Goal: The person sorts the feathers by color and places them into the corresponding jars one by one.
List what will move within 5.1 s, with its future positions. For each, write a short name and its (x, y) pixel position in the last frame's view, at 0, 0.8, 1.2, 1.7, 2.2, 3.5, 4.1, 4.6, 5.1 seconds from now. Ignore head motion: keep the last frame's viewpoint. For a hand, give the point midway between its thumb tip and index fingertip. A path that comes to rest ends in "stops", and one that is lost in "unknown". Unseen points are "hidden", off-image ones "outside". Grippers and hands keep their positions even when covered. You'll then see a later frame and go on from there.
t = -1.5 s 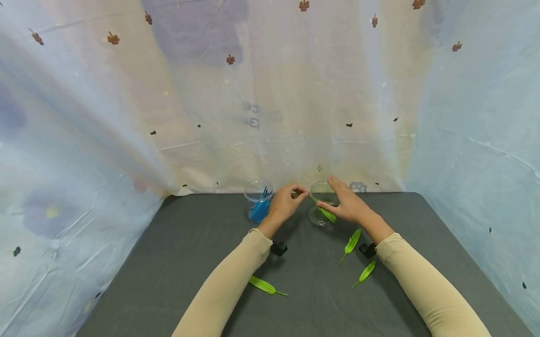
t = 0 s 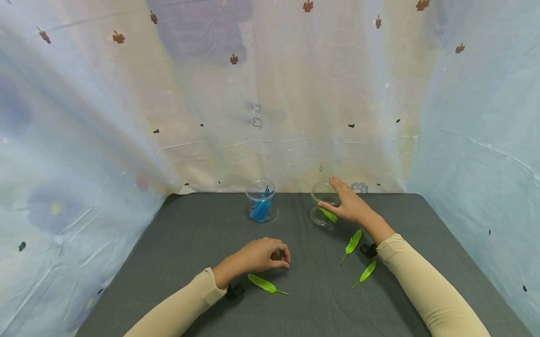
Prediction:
green feather: (265, 285) hidden hidden hidden hidden hidden (281, 227) (287, 214) (290, 192)
left hand: (285, 268) (285, 298) (284, 298) (283, 298) (285, 291) (283, 234) (280, 217) (274, 205) (274, 188)

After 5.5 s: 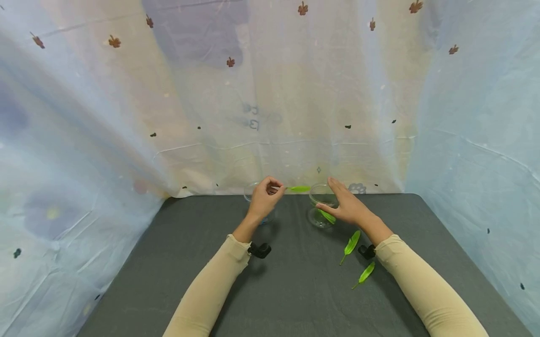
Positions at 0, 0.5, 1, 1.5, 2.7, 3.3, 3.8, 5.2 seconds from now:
green feather: (297, 189) (309, 191) (317, 190) (322, 194) (324, 213) stops
left hand: (282, 188) (292, 189) (299, 189) (305, 191) (308, 191) (308, 189) (316, 189) (327, 194)

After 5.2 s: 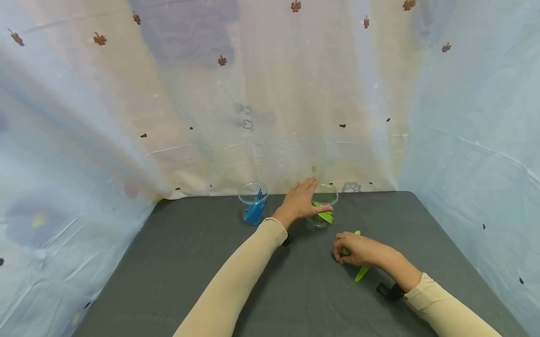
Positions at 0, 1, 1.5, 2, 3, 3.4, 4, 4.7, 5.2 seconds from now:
green feather: (350, 243) (355, 214) (358, 198) (343, 182) (330, 197) (330, 199) (326, 211) hidden hidden
right hand: (336, 266) (345, 221) (356, 187) (352, 172) (329, 183) (327, 185) (326, 189) (345, 198) (351, 225)

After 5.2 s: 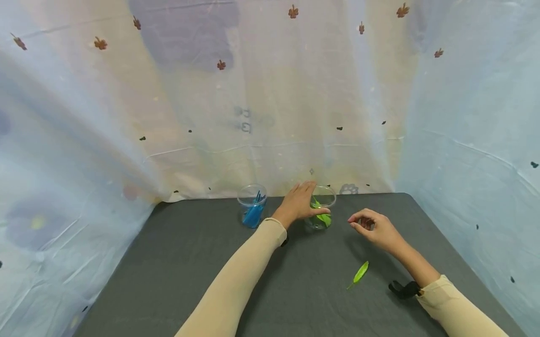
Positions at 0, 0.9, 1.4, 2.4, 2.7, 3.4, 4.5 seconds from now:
green feather: (359, 273) (359, 273) (357, 276) (361, 253) (362, 247) (354, 217) (336, 188)
right hand: (348, 226) (347, 288) (347, 290) (341, 246) (346, 231) (351, 204) (339, 176)

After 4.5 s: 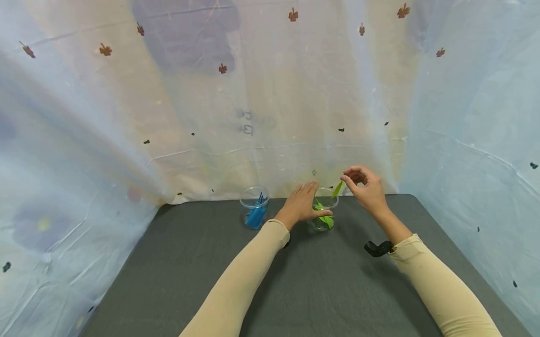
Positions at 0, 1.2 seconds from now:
green feather: (337, 189) (326, 212)
right hand: (341, 177) (327, 193)

